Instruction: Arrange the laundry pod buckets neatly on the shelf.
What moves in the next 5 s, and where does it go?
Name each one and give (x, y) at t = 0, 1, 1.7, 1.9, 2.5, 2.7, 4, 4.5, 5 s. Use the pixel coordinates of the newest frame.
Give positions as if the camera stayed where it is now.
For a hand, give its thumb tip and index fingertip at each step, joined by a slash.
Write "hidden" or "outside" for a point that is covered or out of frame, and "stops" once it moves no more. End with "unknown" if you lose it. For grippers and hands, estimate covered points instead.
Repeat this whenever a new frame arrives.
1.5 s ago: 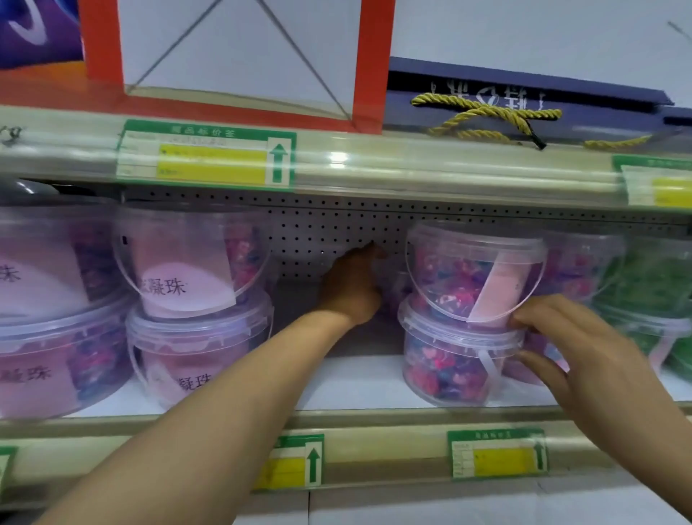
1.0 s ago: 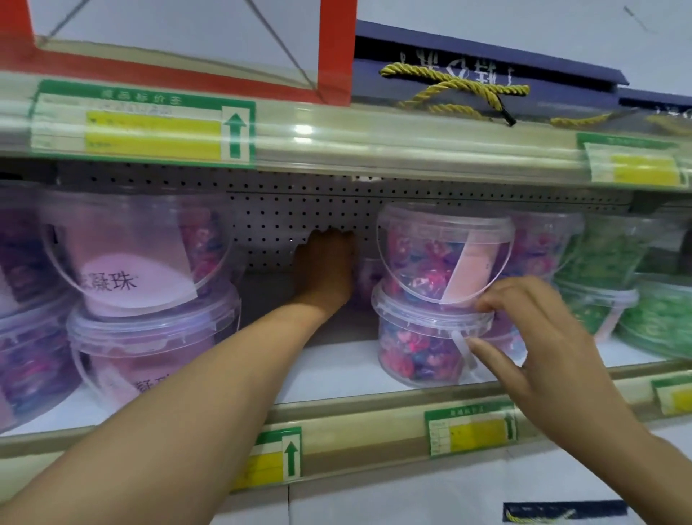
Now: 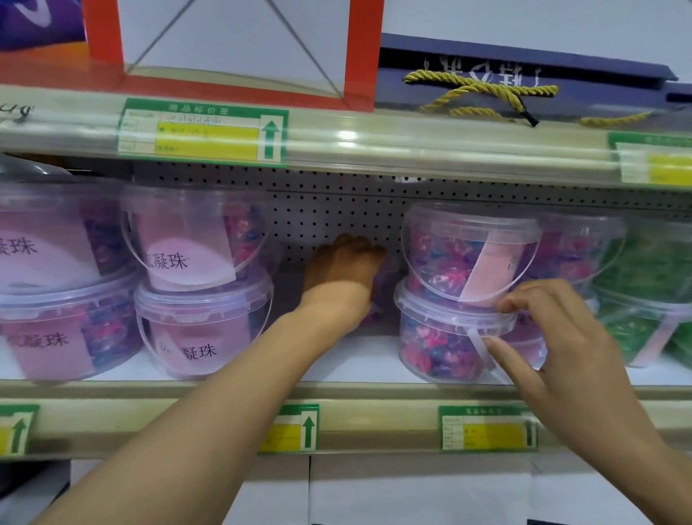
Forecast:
clear bucket of pink and blue pods: (470, 254) (472, 256) (472, 255) (473, 256) (377, 253) (345, 250) (338, 250) stops
clear bucket of pink and blue pods: (450, 337) (450, 339) (450, 339) (451, 339) (366, 341) (337, 338) stops
clear bucket of pink pods: (374, 288) (349, 282) (349, 281) (348, 281) (299, 287) hidden hidden hidden hidden
left hand: (374, 282)/(381, 253) (336, 259)/(345, 244) (320, 258)/(332, 239) (319, 265)/(331, 244) (266, 368)/(270, 316) (255, 372)/(261, 334) (282, 405)/(302, 324) (281, 385)/(289, 313) (272, 370)/(284, 319)
right hand: (485, 332)/(496, 310) (484, 335)/(496, 311) (486, 338)/(497, 314) (475, 327)/(494, 308) (381, 337)/(396, 311) (347, 334)/(362, 307) (382, 323)/(380, 296) (376, 325)/(379, 297) (300, 271)/(366, 233)

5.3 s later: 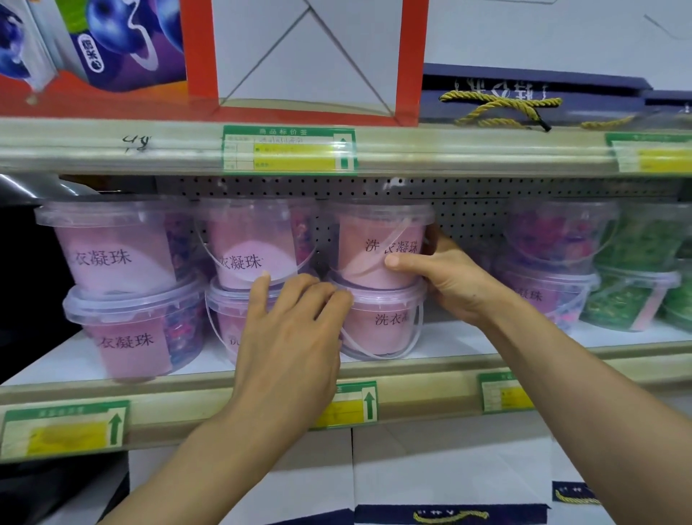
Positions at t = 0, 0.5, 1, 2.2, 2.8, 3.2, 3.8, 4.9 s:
clear bucket of pink and blue pods: (558, 235) (558, 235) (556, 232) (575, 236) (576, 235) (579, 236) (536, 238) (496, 240)
clear bucket of pink and blue pods: (546, 294) (546, 294) (563, 297) (570, 302) (573, 303) (575, 304) (539, 310) (496, 315)
clear bucket of pink pods: hidden hidden hidden (478, 269) (464, 272) (460, 272) (487, 271) hidden
left hand: (320, 352)/(337, 305) (398, 334)/(393, 284) (515, 309)/(507, 263) (462, 253)/(462, 244) (437, 264)/(441, 249) (437, 262)/(438, 244) (487, 331)/(485, 277) (461, 340)/(466, 282)
right hand: (378, 265)/(387, 228) (453, 269)/(464, 236) (572, 315)/(581, 281) (581, 296)/(596, 280) (580, 301)/(598, 280) (583, 300)/(597, 281) (547, 303)/(560, 283) (527, 267)/(564, 226)

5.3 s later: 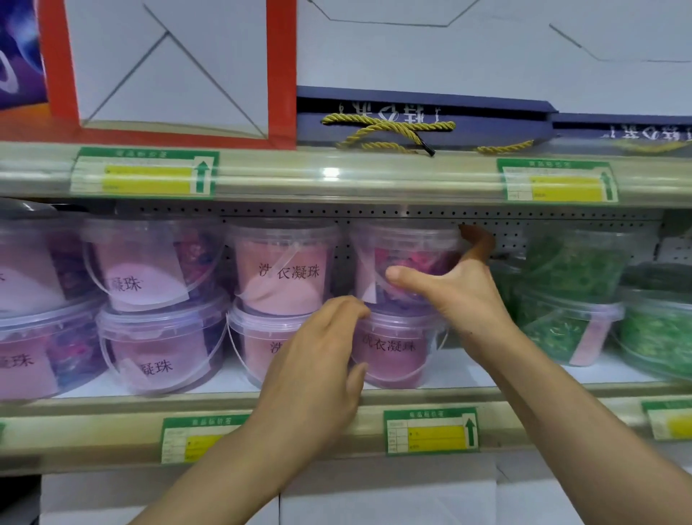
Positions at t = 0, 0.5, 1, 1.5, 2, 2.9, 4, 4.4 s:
clear bucket of pink and blue pods: (396, 349) (411, 346) (411, 346) (411, 346) (411, 346) (399, 347) stops
clear bucket of green pods: (566, 330) (566, 330) (566, 330) (566, 330) (566, 330) (566, 330) (591, 330) (605, 337)
left hand: (369, 360)/(377, 310) (390, 322)/(374, 248) (396, 325)/(381, 264) (403, 331)/(382, 263) (385, 354)/(375, 275) (371, 364)/(374, 304) (552, 354)/(551, 300) (530, 324)/(514, 281)
right hand: (382, 274)/(427, 241) (404, 278)/(448, 241) (435, 275)/(433, 255) (430, 276)/(423, 257) (430, 286)/(427, 264) (425, 335)/(435, 300) (606, 340)/(609, 306) (634, 344)/(628, 318)

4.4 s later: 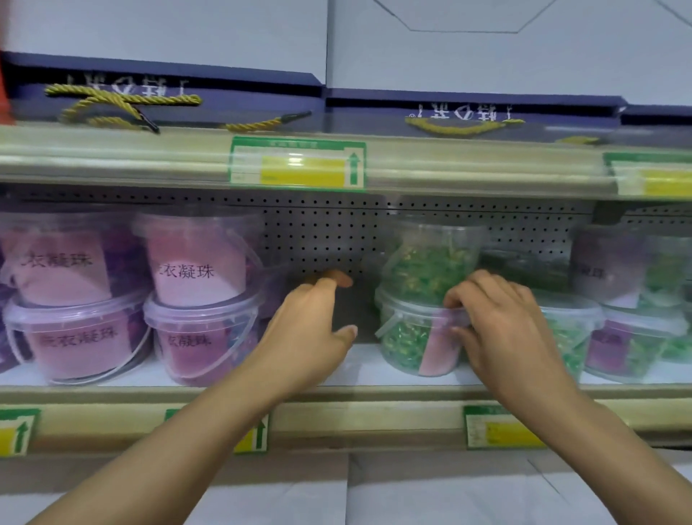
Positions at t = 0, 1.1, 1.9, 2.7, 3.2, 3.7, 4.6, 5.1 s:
clear bucket of green pods: (432, 261) (444, 263) (441, 262) (442, 265) (428, 267) (426, 265) (337, 260) (335, 260)
clear bucket of green pods: (421, 337) (430, 336) (428, 335) (426, 340) (412, 344) (410, 342) (327, 345) (328, 346)
clear bucket of green pods: (373, 284) (372, 294) (349, 291) (347, 290) (345, 294) (346, 294) hidden hidden
left hand: (356, 320)/(351, 275) (358, 295)/(371, 270) (333, 290)/(342, 268) (328, 291)/(334, 269) (315, 305)/(332, 270) (322, 280)/(332, 265) (295, 380)/(309, 305) (302, 345)/(302, 254)
right hand: (472, 344)/(458, 316) (488, 337)/(479, 310) (482, 337)/(474, 311) (458, 341)/(460, 319) (436, 340)/(442, 318) (433, 337)/(440, 318) (359, 339)/(372, 305) (375, 265)/(368, 250)

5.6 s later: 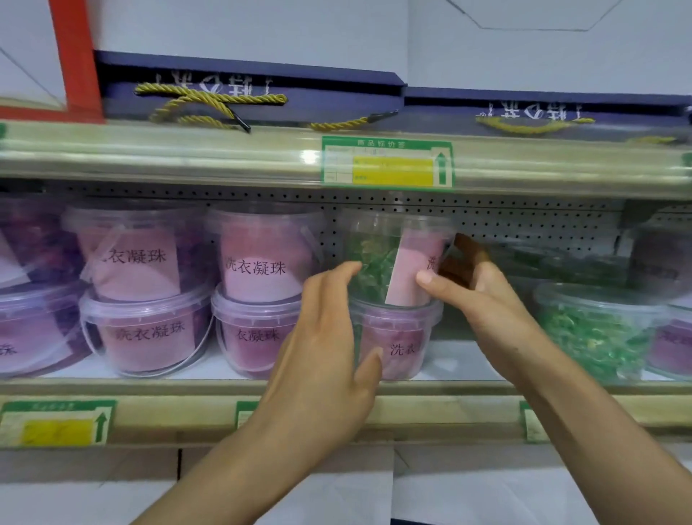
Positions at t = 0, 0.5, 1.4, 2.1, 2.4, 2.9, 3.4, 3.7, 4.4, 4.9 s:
clear bucket of green pods: (598, 333) (598, 333) (598, 333) (598, 333) (598, 333) (605, 330) (678, 329) outside (659, 267) (606, 265)
clear bucket of green pods: hidden hidden hidden hidden (518, 291) (518, 291) (529, 292) (524, 295) (521, 343) (565, 345)
left hand: (383, 344)/(369, 254) (386, 348)/(380, 257) (360, 348)/(361, 274) (391, 327)/(360, 231) (392, 342)/(368, 243) (492, 377)/(496, 320) (518, 299)/(516, 256) (499, 287)/(491, 262) (492, 324)/(496, 298) (559, 343)/(567, 259)
right hand: (409, 279)/(430, 236) (416, 270)/(428, 234) (409, 325)/(424, 278) (397, 270)/(413, 236) (414, 279)/(423, 248) (588, 327)/(597, 298) (653, 332)/(682, 319) (671, 338)/outside (589, 253)/(618, 233) (574, 281)/(557, 253)

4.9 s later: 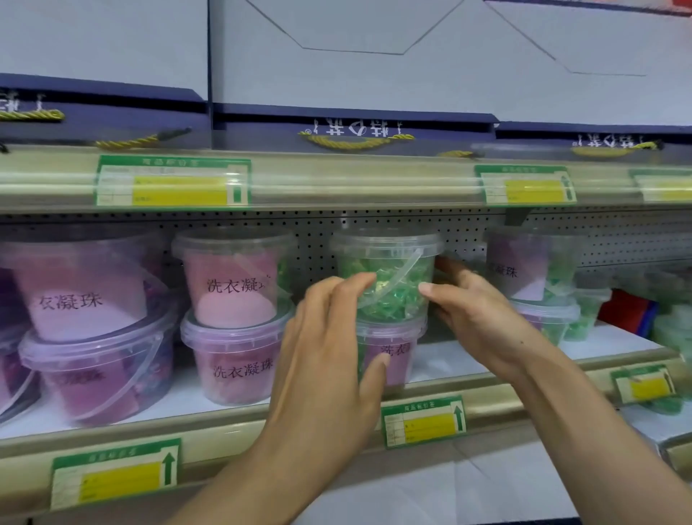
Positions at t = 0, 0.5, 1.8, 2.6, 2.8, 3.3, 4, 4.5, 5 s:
clear bucket of green pods: (386, 275) (384, 278) (408, 275) (450, 274) (449, 270) (448, 269) (451, 272) stops
clear bucket of green pods: (385, 352) (385, 352) (404, 344) (435, 337) stops
clear bucket of green pods: (372, 277) (372, 277) (372, 277) (372, 277) (383, 279) (384, 275) (376, 283) (362, 293) (376, 297)
left hand: (387, 351)/(379, 269) (395, 373)/(372, 277) (407, 381)/(377, 290) (384, 318)/(377, 271) (380, 293)/(377, 270) (367, 275)/(373, 259) (356, 269)/(362, 246) (368, 275)/(372, 256) (373, 293)/(382, 265)
right hand: (409, 288)/(410, 260) (391, 314)/(406, 256) (412, 331)/(432, 271) (446, 344)/(448, 321) (444, 328)/(453, 313) (441, 326)/(450, 312) (436, 335)/(448, 315) stops

